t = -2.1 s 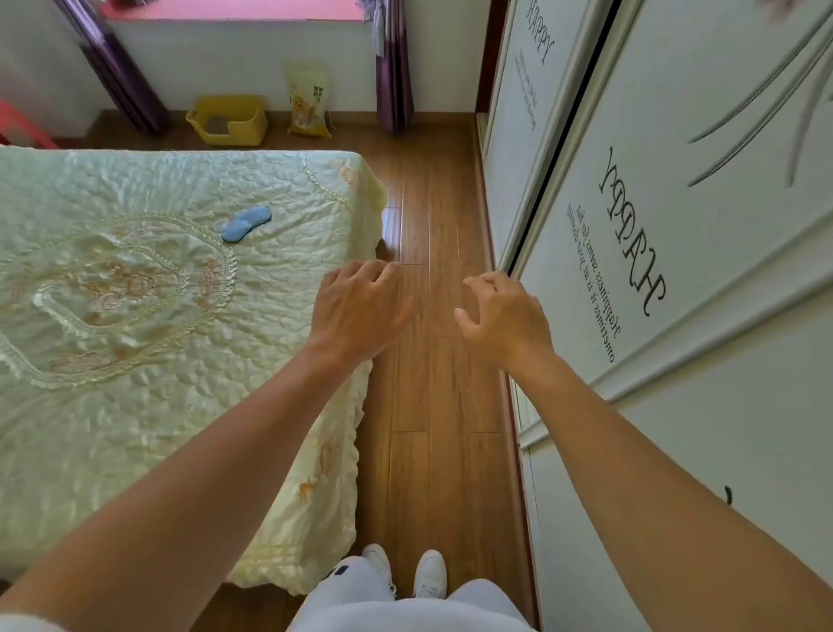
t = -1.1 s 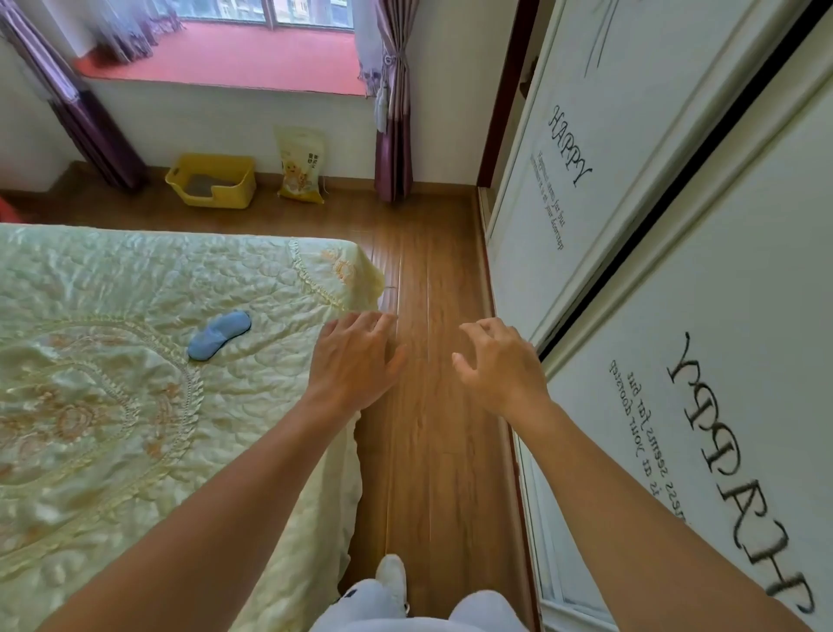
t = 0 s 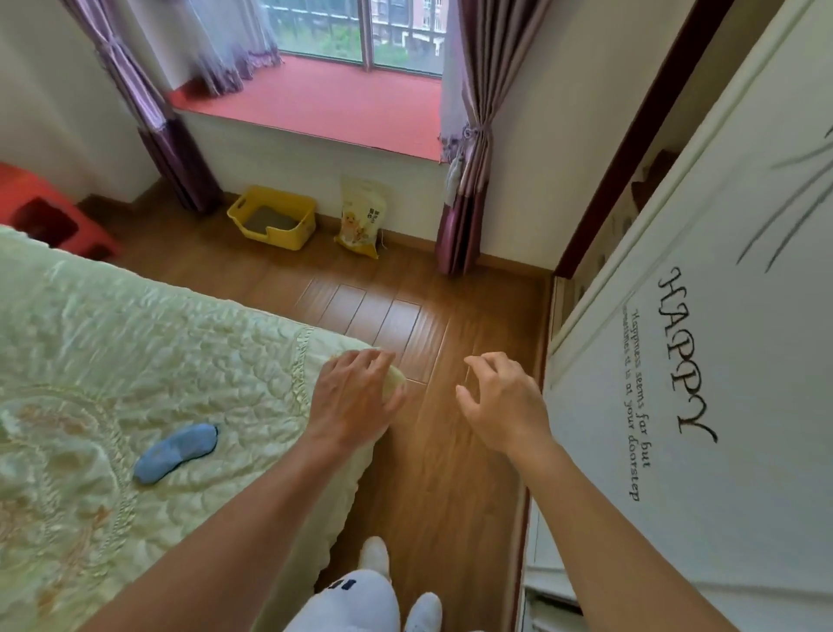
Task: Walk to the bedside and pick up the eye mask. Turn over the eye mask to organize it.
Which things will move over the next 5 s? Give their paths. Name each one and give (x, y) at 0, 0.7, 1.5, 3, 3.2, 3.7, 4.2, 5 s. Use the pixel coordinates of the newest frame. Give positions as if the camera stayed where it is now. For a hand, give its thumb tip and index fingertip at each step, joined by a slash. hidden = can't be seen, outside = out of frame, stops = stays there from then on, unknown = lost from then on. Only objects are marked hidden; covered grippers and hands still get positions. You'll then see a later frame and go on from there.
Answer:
blue eye mask with black lining: (176, 451) (176, 451) (176, 451) (156, 409) (129, 375) (118, 313) (85, 327) (56, 346)
left hand: (404, 385)/(393, 358) (217, 330)/(206, 331) (144, 424)/(122, 430) (165, 428)/(171, 428) (142, 385)/(133, 376) (124, 306)/(127, 306) (90, 322)/(102, 320) (49, 334)/(63, 345)
right hand: (457, 385)/(466, 362) (262, 301)/(264, 284) (185, 364)/(173, 357) (134, 393)/(135, 396) (99, 360)/(94, 364) (89, 308)/(74, 310) (66, 313)/(33, 307) (65, 304)/(37, 319)

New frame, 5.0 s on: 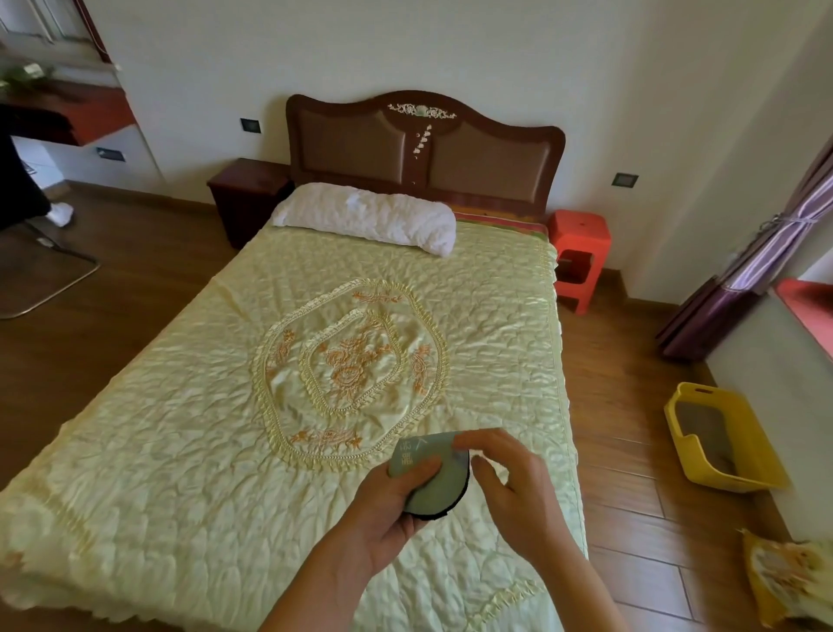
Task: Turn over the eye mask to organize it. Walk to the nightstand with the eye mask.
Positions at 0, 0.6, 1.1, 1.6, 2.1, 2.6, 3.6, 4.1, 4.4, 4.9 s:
blue eye mask with black lining: (432, 472) (363, 494) outside outside outside outside outside outside outside outside
left hand: (440, 467)/(442, 459) (367, 489)/(367, 483) outside outside outside outside outside outside outside outside
right hand: (476, 459)/(451, 449) (398, 482)/(395, 480) (276, 613)/(266, 628) outside outside outside outside outside outside outside

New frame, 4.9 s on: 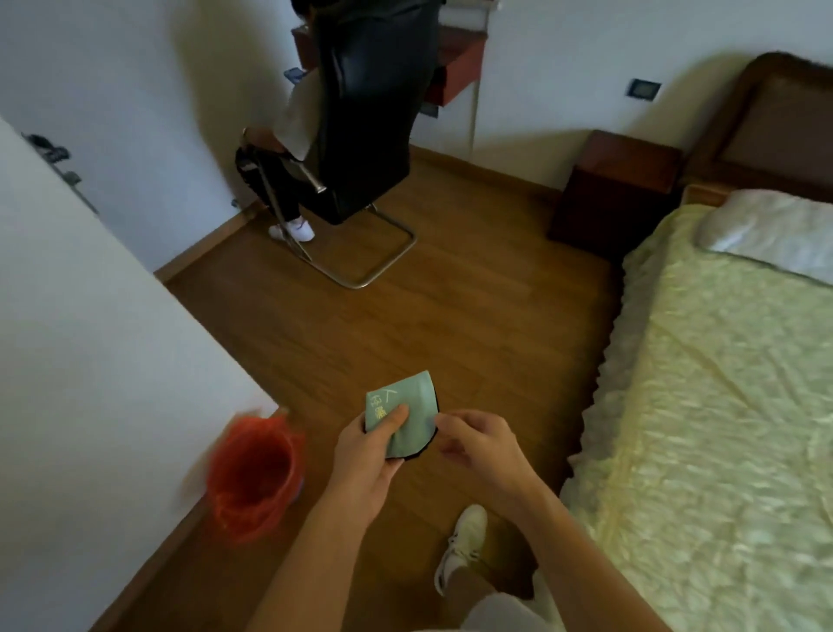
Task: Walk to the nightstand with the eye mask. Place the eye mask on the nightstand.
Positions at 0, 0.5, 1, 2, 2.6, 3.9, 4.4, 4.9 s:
blue eye mask with black lining: (404, 413) (534, 257) (561, 181) (645, 99) (682, 65) (664, 77) (634, 135) (629, 148)
left hand: (408, 416)/(399, 407) (539, 257)/(529, 260) (565, 180)/(561, 185) (648, 96)/(638, 105) (685, 64)/(680, 70) (663, 82)/(659, 82) (632, 140)/(629, 139) (626, 153)/(617, 149)
right hand: (434, 416)/(431, 424) (555, 261)/(546, 272) (580, 185)/(573, 194) (658, 101)/(650, 112) (697, 70)/(688, 78) (679, 90)/(677, 95) (649, 162)/(651, 162) (644, 168)/(646, 170)

